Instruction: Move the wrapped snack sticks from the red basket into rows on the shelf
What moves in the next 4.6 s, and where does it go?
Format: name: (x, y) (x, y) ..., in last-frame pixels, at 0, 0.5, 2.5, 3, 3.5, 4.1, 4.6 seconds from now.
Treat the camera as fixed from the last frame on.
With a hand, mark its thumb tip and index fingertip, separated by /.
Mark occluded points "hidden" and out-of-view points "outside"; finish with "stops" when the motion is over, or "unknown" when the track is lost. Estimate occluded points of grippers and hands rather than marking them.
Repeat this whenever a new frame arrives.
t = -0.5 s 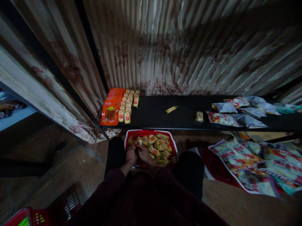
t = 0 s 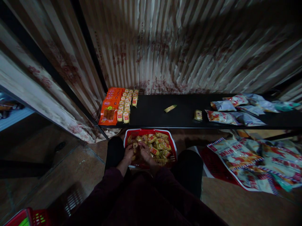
yellow wrapped snack with red label: (135, 146) (137, 147) (139, 146) (140, 146) (140, 146) (141, 143) (142, 142)
left hand: (134, 148)/(134, 145) (134, 146)/(134, 145) (136, 145)/(134, 141) (137, 146)/(135, 143) (138, 146)/(137, 145) (140, 146)/(137, 145) (141, 146)/(139, 144)

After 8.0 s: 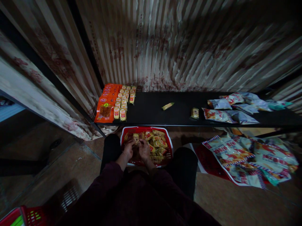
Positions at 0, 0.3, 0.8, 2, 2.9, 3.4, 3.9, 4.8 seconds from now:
yellow wrapped snack with red label: (136, 139) (137, 138) (138, 137) (140, 137) (140, 131) (139, 122) (138, 116) (137, 108)
left hand: (135, 142)/(135, 140) (134, 141)/(135, 139) (137, 141)/(136, 138) (138, 143)/(137, 139) (138, 138)/(138, 133) (137, 128)/(136, 125) (135, 123)/(136, 118) (133, 115)/(134, 110)
right hand: (140, 142)/(138, 141) (140, 144)/(139, 140) (140, 140)/(139, 140) (141, 141)/(141, 138) (142, 136)/(141, 132) (140, 127)/(140, 123) (140, 120)/(141, 117) (138, 112)/(138, 110)

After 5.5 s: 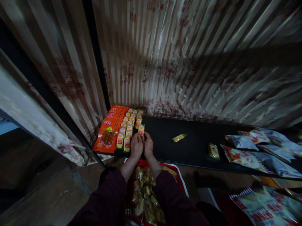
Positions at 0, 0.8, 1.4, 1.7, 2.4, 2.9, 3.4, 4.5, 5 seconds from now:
yellow wrapped snack with red label: (141, 131) (138, 126) (138, 125) (137, 125) (137, 125) (137, 126) (137, 124) (138, 120) (138, 120)
left hand: (139, 137)/(140, 133) (139, 133)/(140, 129) (142, 133)/(141, 128) (140, 132)/(139, 127) (140, 133)/(139, 128) (141, 133)/(140, 127) (143, 134)/(143, 126) (139, 130)/(140, 124) (139, 130)/(140, 124)
right hand: (143, 136)/(143, 132) (140, 132)/(140, 129) (140, 130)/(140, 126) (139, 131)/(138, 126) (139, 130)/(139, 125) (142, 127)/(142, 124) (148, 121)/(146, 120) (147, 115)/(142, 114) (145, 114)/(142, 114)

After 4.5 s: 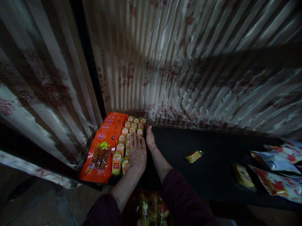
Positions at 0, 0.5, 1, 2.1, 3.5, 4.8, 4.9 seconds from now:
yellow wrapped snack with red label: (140, 133) (140, 133) (140, 134) (137, 146) stops
left hand: (142, 147)/(142, 139) (142, 147)/(142, 139) (143, 147)/(144, 139) (148, 190)/(149, 172) outside outside/(149, 223) outside/(152, 223)
right hand: (150, 126)/(144, 123) (149, 125)/(144, 124) (151, 128)/(146, 126) (155, 156)/(146, 150) outside/(140, 219) outside/(157, 223) outside/(159, 222)

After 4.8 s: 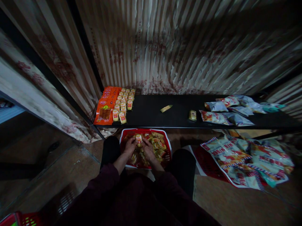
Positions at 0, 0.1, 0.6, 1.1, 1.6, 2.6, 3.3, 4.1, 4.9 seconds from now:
yellow wrapped snack with red label: (139, 139) (140, 138) (143, 134) (142, 132) (143, 130) (141, 131) stops
left hand: (137, 142)/(138, 139) (138, 141)/(139, 138) (141, 138)/(141, 134) (140, 135)/(140, 133) (141, 135)/(140, 132) (143, 135)/(142, 133) (142, 134)/(141, 133) (140, 136)/(140, 135) (143, 136)/(141, 134)
right hand: (142, 141)/(141, 138) (143, 140)/(142, 137) (146, 137)/(145, 133) (146, 137)/(146, 133) (146, 136)/(146, 132) (146, 136)/(144, 133) (145, 136)/(143, 134) (143, 136)/(141, 135) (145, 137)/(144, 133)

